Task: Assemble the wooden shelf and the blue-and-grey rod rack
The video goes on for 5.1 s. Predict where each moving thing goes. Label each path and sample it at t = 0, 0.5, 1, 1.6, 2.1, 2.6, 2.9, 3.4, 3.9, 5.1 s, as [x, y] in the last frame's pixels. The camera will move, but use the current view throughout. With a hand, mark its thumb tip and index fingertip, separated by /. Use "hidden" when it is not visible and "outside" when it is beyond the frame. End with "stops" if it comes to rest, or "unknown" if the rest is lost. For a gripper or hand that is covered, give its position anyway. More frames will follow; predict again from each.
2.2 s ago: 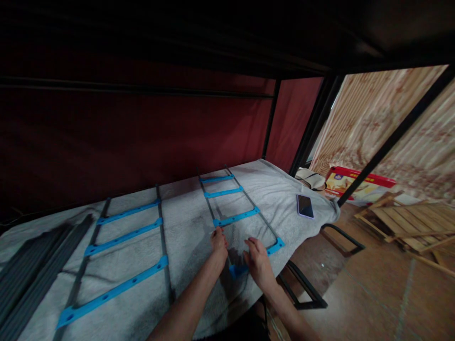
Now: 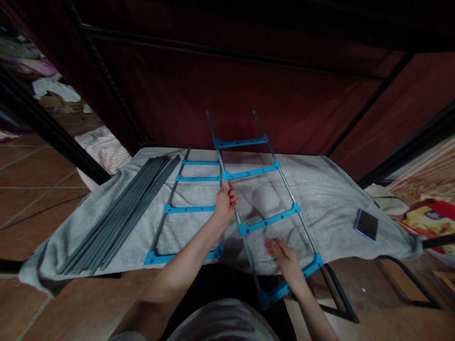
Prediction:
blue-and-grey ladder-shaped rack side frame: [260, 195] [254, 205] [254, 209] [255, 202] [270, 192] [276, 192] [285, 189] [276, 210] [278, 226] [281, 253]
left hand: [228, 181]/[232, 187] [227, 188]/[233, 198] [225, 191]/[232, 202] [224, 187]/[231, 195] [230, 182]/[236, 189] [231, 186]/[235, 192] [230, 184]/[230, 182] [347, 225]/[324, 221] [351, 244]/[325, 238] [286, 193]/[271, 199]
right hand: [275, 242]/[266, 243] [243, 259]/[238, 259] [241, 264]/[244, 276] [244, 252]/[241, 264] [248, 248]/[244, 261] [330, 216]/[324, 227] [353, 224]/[344, 229] [351, 257]/[339, 252] [356, 270]/[340, 258] [316, 247]/[310, 251]

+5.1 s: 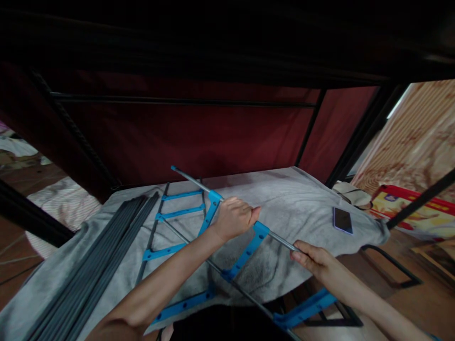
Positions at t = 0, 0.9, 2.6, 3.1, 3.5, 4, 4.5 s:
blue-and-grey ladder-shaped rack side frame: [259, 270] [262, 239] hidden [259, 217] [261, 219] [242, 217] [242, 217]
blue-and-grey ladder-shaped rack side frame: [177, 232] [177, 232] [178, 231] [179, 232] [179, 232] [185, 223] [184, 221]
left hand: [257, 211]/[248, 220] [226, 239]/[234, 246] [145, 269]/[146, 265] unknown
right hand: [292, 256]/[292, 262] [296, 216]/[292, 221] unknown

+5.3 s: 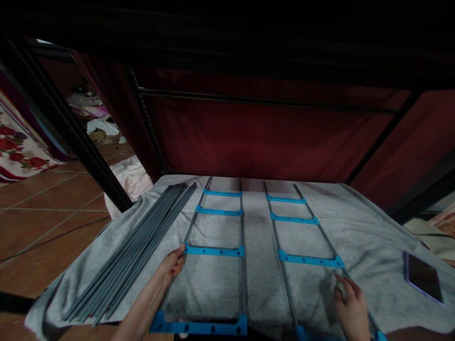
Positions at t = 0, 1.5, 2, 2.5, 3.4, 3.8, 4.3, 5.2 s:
grey metal rod: hidden hidden hidden [162, 241] [187, 245] [190, 246] [213, 263] [231, 264]
grey metal rod: hidden hidden hidden [159, 239] [188, 241] [195, 237] [205, 236] [205, 236]
left hand: [187, 242]/[179, 259] [156, 254]/[156, 248] [152, 252]/[154, 248] [163, 248]/[159, 247] [184, 254]/[183, 249] [185, 254]/[186, 247] [210, 270]/[215, 263] [237, 264]/[250, 253]

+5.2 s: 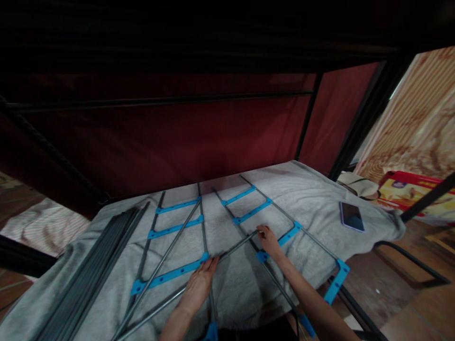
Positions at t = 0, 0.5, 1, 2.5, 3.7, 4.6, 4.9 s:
blue-and-grey ladder-shaped rack side frame: [266, 226] [265, 227] hidden [273, 240] stops
grey metal rod: [198, 281] [182, 280] [166, 297] [142, 312] [139, 323] [160, 329] [151, 331]
left hand: [204, 278]/[218, 259] [183, 285]/[187, 271] [164, 304]/[172, 292] [174, 294]/[194, 272] [186, 288]/[196, 274] [188, 298]/[199, 281] [185, 299]/[199, 278]
right hand: [259, 233]/[256, 229] [252, 211]/[252, 215] unknown

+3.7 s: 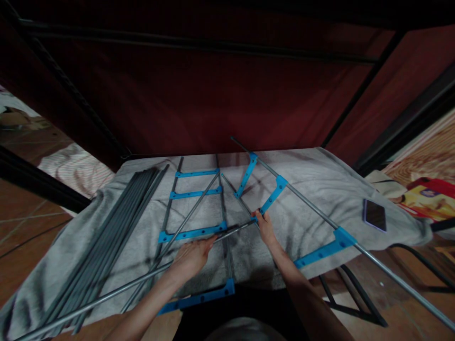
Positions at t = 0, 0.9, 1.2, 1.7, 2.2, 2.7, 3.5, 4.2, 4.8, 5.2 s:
blue-and-grey ladder-shaped rack side frame: [293, 222] [291, 224] [294, 223] [300, 218] [316, 213] [321, 215] [321, 227] [320, 230] [327, 231] [332, 232]
grey metal rod: [171, 265] [187, 273] [180, 273] [165, 267] [216, 228] [215, 229] [213, 242] [217, 237] [224, 239] [226, 241]
grey metal rod: [179, 230] [179, 230] [179, 230] [179, 230] [179, 230] [186, 215] [196, 212] [203, 208] [204, 204] [204, 204]
left hand: [210, 246]/[217, 237] [211, 254]/[219, 242] [208, 255]/[219, 240] [218, 246]/[221, 234] [210, 237]/[212, 224] [187, 221]/[190, 213] [219, 209]/[220, 206] [222, 205]/[223, 202] stops
right hand: [258, 212]/[255, 214] [258, 212]/[254, 215] [258, 212]/[255, 214] [263, 210]/[263, 210] [283, 201]/[283, 202] [283, 203]/[283, 205] [286, 211]/[285, 213] [282, 227]/[280, 219] [275, 197]/[271, 192] [274, 197]/[271, 193]

